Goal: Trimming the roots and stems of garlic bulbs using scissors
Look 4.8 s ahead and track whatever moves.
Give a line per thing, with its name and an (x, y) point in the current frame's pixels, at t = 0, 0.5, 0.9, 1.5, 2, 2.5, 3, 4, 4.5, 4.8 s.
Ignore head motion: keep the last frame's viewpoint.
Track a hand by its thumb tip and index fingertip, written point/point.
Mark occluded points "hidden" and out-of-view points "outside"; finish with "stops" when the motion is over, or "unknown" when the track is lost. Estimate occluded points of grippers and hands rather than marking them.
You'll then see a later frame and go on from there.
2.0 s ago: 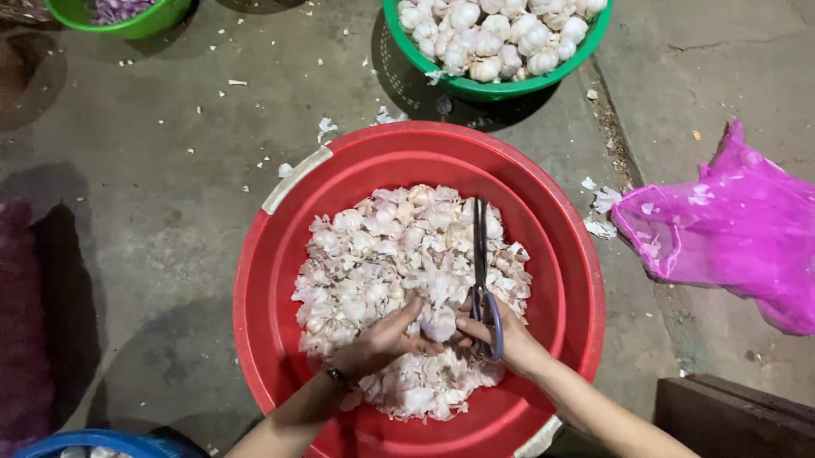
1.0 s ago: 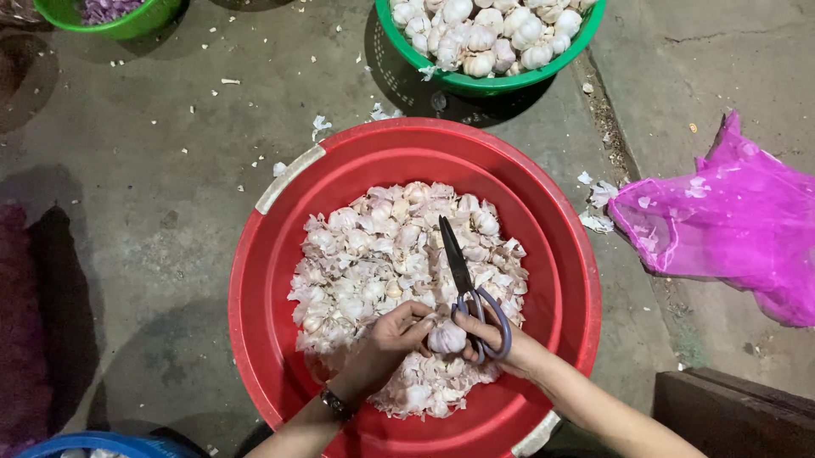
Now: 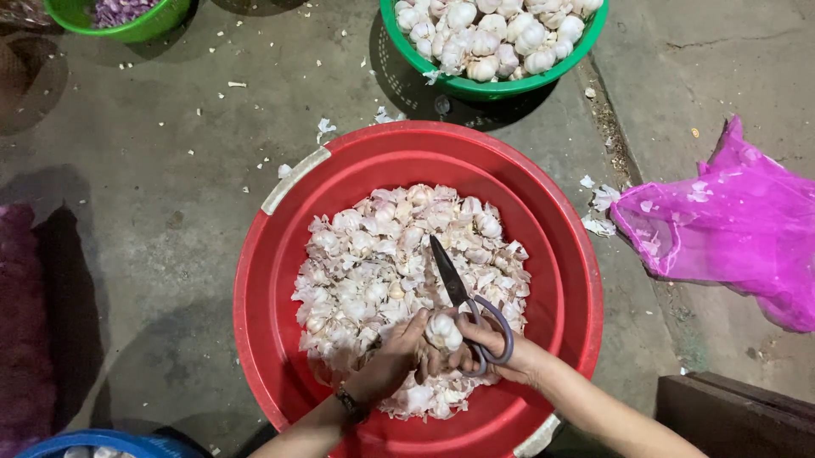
purple-handled scissors: (461, 300) (465, 291) (465, 289) (468, 286) (468, 291) (458, 295) (461, 296) (446, 318) (452, 306) (463, 301)
white garlic bulb: (443, 332) (430, 335) (430, 337) (436, 339) (432, 334) (440, 334) (442, 339) (420, 336) (447, 353) (452, 356)
left hand: (426, 312)/(461, 316) (415, 312)/(445, 334) (429, 330)/(447, 333) (424, 329)/(447, 321) (425, 341)/(436, 311) (455, 364)/(450, 308) (447, 363)/(451, 314) (430, 350)/(427, 327) (440, 348)/(447, 334) (441, 354)/(448, 333)
right hand: (460, 322)/(441, 328) (451, 339)/(451, 336) (453, 340)/(451, 329) (458, 341)/(451, 325) (449, 344)/(451, 328) (451, 344)/(451, 328) (451, 344)/(451, 332) (446, 362)/(449, 343) (452, 339)/(451, 337) (460, 340)/(457, 336)

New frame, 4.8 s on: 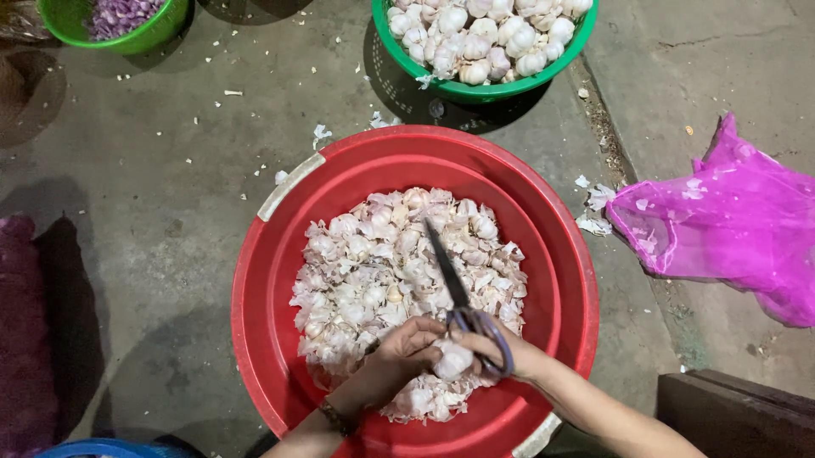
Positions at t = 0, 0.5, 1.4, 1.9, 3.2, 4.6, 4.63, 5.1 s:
white garlic bulb: (451, 358) (440, 331) (442, 337) (374, 341) hidden hidden hidden hidden
left hand: (439, 355)/(447, 335) (429, 333)/(438, 307) (427, 336)/(444, 317) (391, 339)/(392, 340) (193, 386)/(192, 382) (407, 305)/(413, 301) (409, 307)/(419, 305) (407, 348)/(419, 311)
right hand: (458, 341)/(456, 338) (446, 347)/(449, 324) (447, 347)/(452, 330) (457, 335)/(461, 325) (454, 329)/(461, 328) (446, 335)/(450, 316) (446, 335)/(451, 316) (441, 343)/(442, 318)

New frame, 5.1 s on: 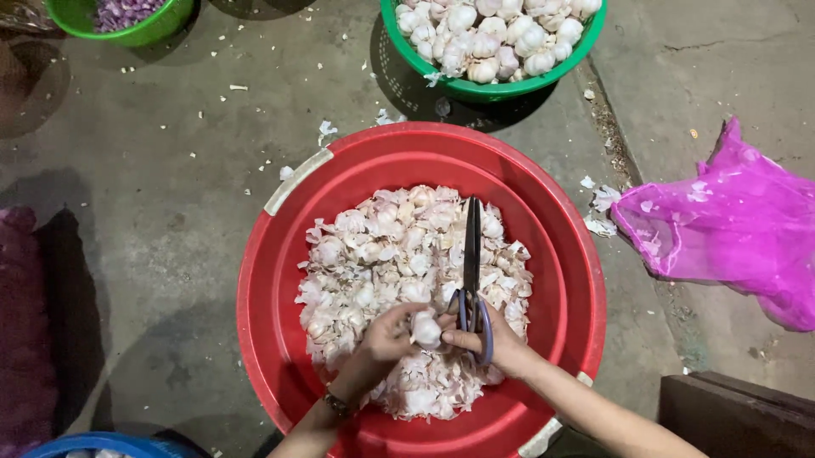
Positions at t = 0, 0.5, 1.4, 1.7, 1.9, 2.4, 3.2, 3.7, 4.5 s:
purple-handled scissors: (470, 288) (460, 292) (434, 318) (436, 325) (438, 323) (432, 325) (440, 327) (450, 307) (465, 301)
white garlic bulb: (425, 329) (419, 322) (375, 298) (370, 302) (371, 302) (367, 307) (339, 310) hidden hidden
left hand: (412, 344)/(424, 307) (427, 335)/(431, 306) (355, 297)/(366, 281) (355, 297)/(368, 277) (352, 300)/(368, 282) (346, 294)/(376, 287) (325, 309)/(332, 294) (299, 299)/(287, 269) (375, 276)/(364, 261)
right hand: (447, 339)/(448, 314) (446, 340)/(449, 323) (437, 349)/(460, 306) (445, 351)/(467, 336) (447, 345)/(466, 335) (439, 354)/(462, 326) (442, 351)/(466, 340) (453, 334)/(476, 324) (454, 324)/(475, 321)

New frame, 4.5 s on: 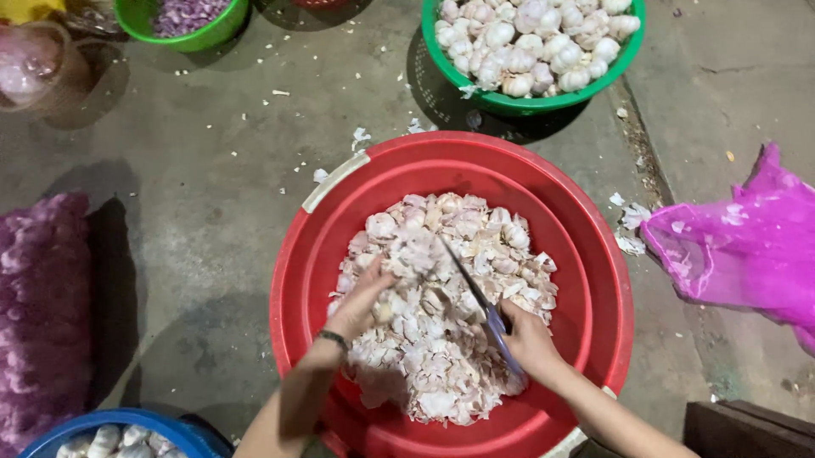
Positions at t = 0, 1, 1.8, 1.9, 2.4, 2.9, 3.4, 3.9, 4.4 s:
white garlic bulb: hidden (454, 340) (449, 338) (449, 340) (447, 342) (451, 341) (460, 353) (445, 323) (457, 341)
left hand: (401, 278)/(389, 263) (449, 327)/(458, 347) (467, 344)/(466, 336) (451, 328)/(462, 338) (439, 321)/(442, 351) (442, 323)/(461, 319) (453, 337)/(466, 316) (438, 334)/(443, 304) (443, 338)/(443, 325)
right hand: (475, 331)/(496, 330) (469, 342)/(471, 322) (464, 340)/(463, 344) (463, 342)/(463, 344) (462, 346)/(457, 346) (466, 350)/(460, 340) (468, 352)/(465, 338) (471, 340)/(472, 327) (464, 351)/(469, 331)

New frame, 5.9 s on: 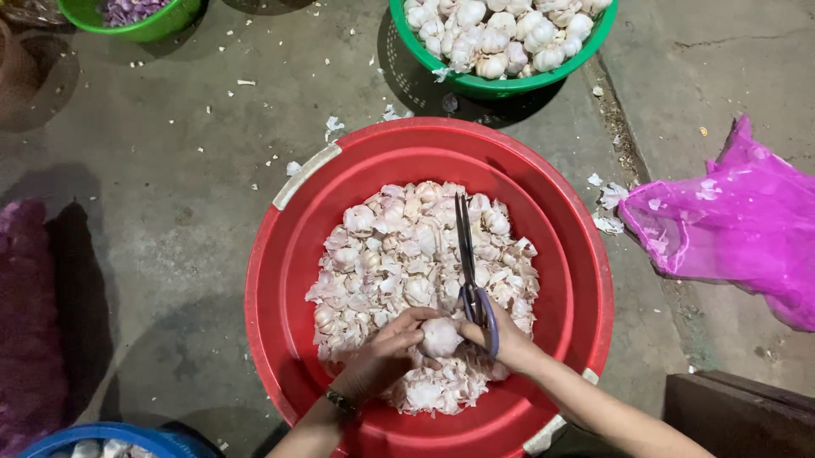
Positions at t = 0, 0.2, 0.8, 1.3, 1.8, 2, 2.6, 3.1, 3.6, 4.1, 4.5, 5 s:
purple-handled scissors: (470, 281) (477, 280) (478, 279) (466, 291) (457, 301) (453, 311) (465, 291) (466, 296) (460, 301) (459, 295) (466, 288) (478, 275)
white garlic bulb: (439, 337) (433, 326) (440, 333) (429, 327) (434, 333) (440, 341) (437, 337) (436, 334) (424, 325) (433, 333) (440, 351) hidden
left hand: (422, 333)/(441, 312) (430, 339)/(436, 307) (430, 340)/(442, 308) (416, 343)/(431, 313) (429, 340)/(441, 315) (430, 348)/(444, 323) (433, 346)/(442, 316) (422, 346)/(439, 316) (419, 345)/(425, 321) (441, 349)/(447, 316) (438, 351)/(453, 317) (457, 394)/(473, 392)
right hand: (457, 327)/(458, 309) (451, 332)/(458, 306) (457, 324)/(463, 309) (446, 340)/(456, 319) (450, 336)/(460, 326) (449, 339)/(458, 331) (450, 334)/(457, 320) (462, 322)/(462, 310) (450, 335)/(459, 324) (445, 338)/(453, 326) (453, 337)/(453, 318) (461, 314)/(469, 301)

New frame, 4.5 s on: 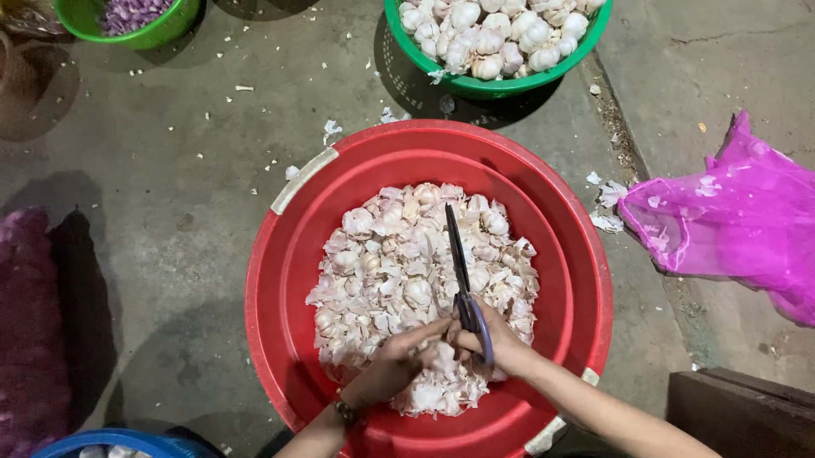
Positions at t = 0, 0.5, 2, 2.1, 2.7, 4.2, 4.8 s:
purple-handled scissors: (463, 289) (475, 276) (457, 290) (456, 289) (457, 292) (564, 51) (449, 286)
white garlic bulb: (438, 354) hidden (434, 329) (435, 331) (441, 337) outside hidden
left hand: (435, 353)/(450, 318) (457, 396)/(472, 394) (426, 339)/(439, 306) (427, 340)/(439, 308) (426, 338)/(449, 318) (353, 287)/(331, 253) (402, 298)/(406, 320)
right hand: (451, 339)/(451, 319) (458, 316)/(466, 303) (452, 336)/(453, 318) (453, 338)/(454, 317) (453, 339)/(454, 321) (504, 94)/(509, 102) (439, 330)/(439, 310)

